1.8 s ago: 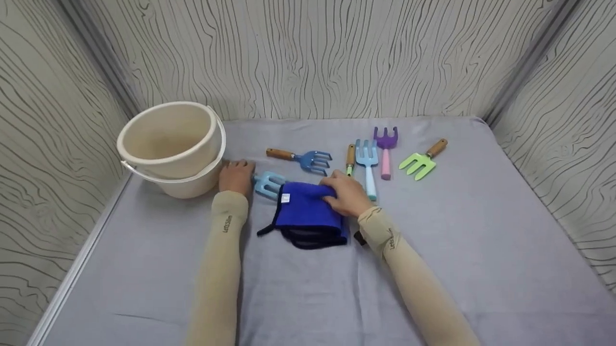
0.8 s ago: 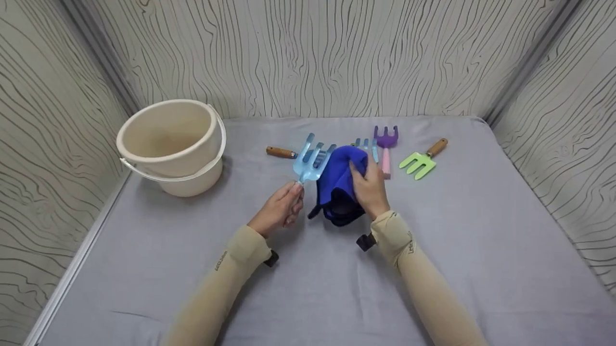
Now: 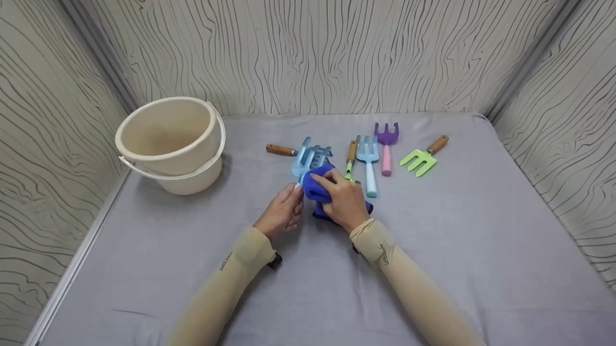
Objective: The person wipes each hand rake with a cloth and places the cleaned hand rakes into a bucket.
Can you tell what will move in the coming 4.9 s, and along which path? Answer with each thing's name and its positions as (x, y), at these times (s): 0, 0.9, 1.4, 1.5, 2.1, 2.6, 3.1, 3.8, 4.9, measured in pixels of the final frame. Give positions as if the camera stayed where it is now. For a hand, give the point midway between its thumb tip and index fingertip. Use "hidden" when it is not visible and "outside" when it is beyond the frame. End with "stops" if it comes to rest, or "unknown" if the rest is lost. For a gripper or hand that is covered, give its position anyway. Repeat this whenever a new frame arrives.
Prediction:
light blue hand rake: (300, 176) (306, 178) (310, 179) (311, 178) (312, 178) (313, 179) (302, 177) (301, 182) (309, 182)
blue cloth with black trim: (322, 185) (330, 181) (340, 172) (341, 171) (343, 165) (351, 162) (326, 176) (321, 181) (334, 170)
right hand: (322, 193) (335, 188) (344, 181) (344, 181) (344, 178) (366, 166) (328, 192) (323, 197) (337, 177)

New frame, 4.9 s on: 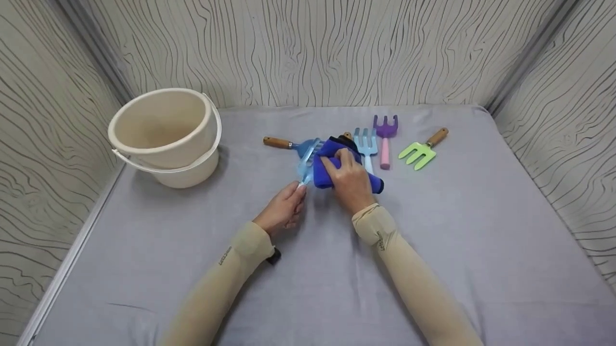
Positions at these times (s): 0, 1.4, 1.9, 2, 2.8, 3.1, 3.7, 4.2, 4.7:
light blue hand rake: (306, 176) (305, 185) (307, 185) (308, 187) (316, 175) (300, 163) (296, 166) (304, 169) (308, 169)
blue cloth with black trim: (332, 163) (326, 166) (328, 163) (328, 164) (376, 149) (353, 153) (320, 173) (334, 165) (342, 165)
left hand: (312, 202) (316, 203) (318, 204) (318, 204) (316, 199) (302, 189) (301, 191) (305, 195) (307, 196)
right hand: (335, 171) (324, 179) (331, 173) (332, 174) (391, 150) (361, 159) (317, 186) (335, 176) (349, 171)

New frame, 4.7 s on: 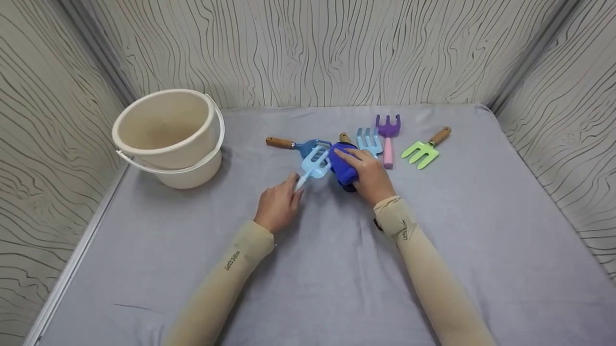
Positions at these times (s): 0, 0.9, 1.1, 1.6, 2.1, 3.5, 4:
light blue hand rake: (311, 169) (300, 186) (298, 186) (316, 175) (320, 174) (320, 173) (311, 165)
blue cloth with black trim: (345, 164) (327, 165) (327, 166) (340, 161) (348, 157) (358, 152) (365, 152)
right hand: (352, 171) (322, 177) (317, 186) (347, 173) (360, 167) (370, 162) (379, 147)

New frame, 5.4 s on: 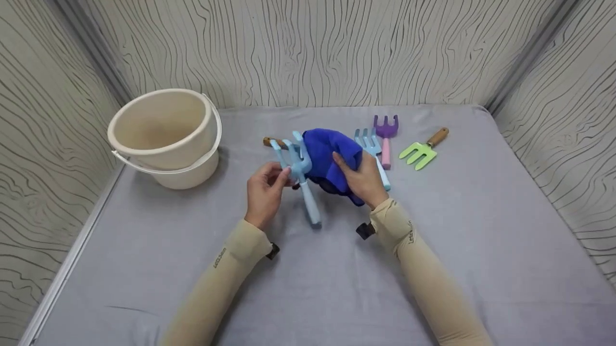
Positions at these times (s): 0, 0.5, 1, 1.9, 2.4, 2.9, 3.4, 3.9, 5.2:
light blue hand rake: (301, 177) (287, 165) (284, 161) (280, 157) (292, 173) (278, 156) (311, 171) (307, 171) (282, 147)
blue cloth with black trim: (332, 163) (310, 173) (310, 176) (322, 174) (339, 175) (353, 165) (334, 173) (348, 169) (359, 173)
left hand: (299, 178) (297, 179) (283, 174) (271, 169) (276, 177) (261, 176) (303, 191) (299, 192) (276, 168)
right hand: (340, 160) (315, 180) (312, 189) (327, 180) (346, 180) (357, 154) (346, 163) (357, 156) (362, 179)

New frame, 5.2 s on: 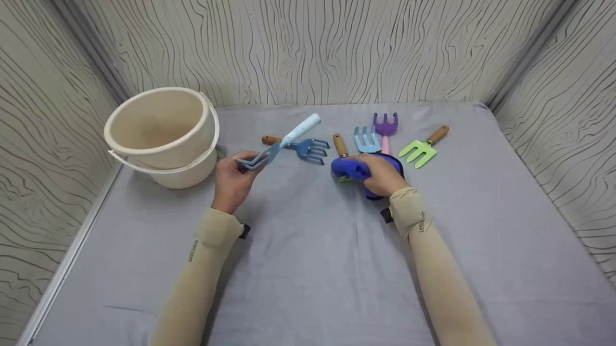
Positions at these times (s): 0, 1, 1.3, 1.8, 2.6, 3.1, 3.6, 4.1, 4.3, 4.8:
light blue hand rake: (280, 145) (153, 104) (159, 104) (163, 107) (165, 120) (166, 128) stops
blue hand rake with wooden handle: (298, 147) (298, 147) (298, 147) (298, 147) (298, 147) (298, 147) (297, 150) (288, 140) (284, 149) (288, 166)
left hand: (275, 167) (151, 120) (159, 125) (170, 129) (195, 121) (287, 145) (294, 159) (284, 159) (283, 171) (291, 188)
right hand: (361, 178) (361, 177) (361, 177) (359, 176) (360, 177) (360, 176) (361, 176) (361, 177) (361, 176) (366, 161)

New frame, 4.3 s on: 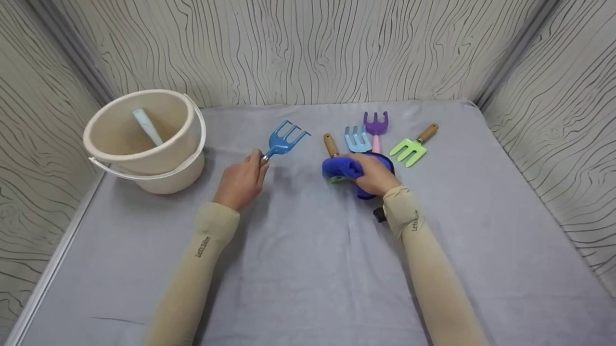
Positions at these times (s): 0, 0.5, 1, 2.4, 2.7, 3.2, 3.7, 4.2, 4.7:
blue cloth with black trim: (349, 170) (349, 163) (315, 165) (328, 162) (339, 159) (314, 167) (315, 163) (327, 159) (336, 162)
blue hand rake with wooden handle: (272, 151) (278, 168) (281, 178) (285, 168) (284, 167) (283, 181) (286, 177) (291, 173) (292, 176)
left hand: (273, 172) (282, 190) (289, 193) (291, 187) (290, 188) (291, 194) stops
right hand: (352, 176) (357, 161) (309, 180) (342, 170) (358, 160) (308, 183) (310, 183) (334, 166) (341, 164)

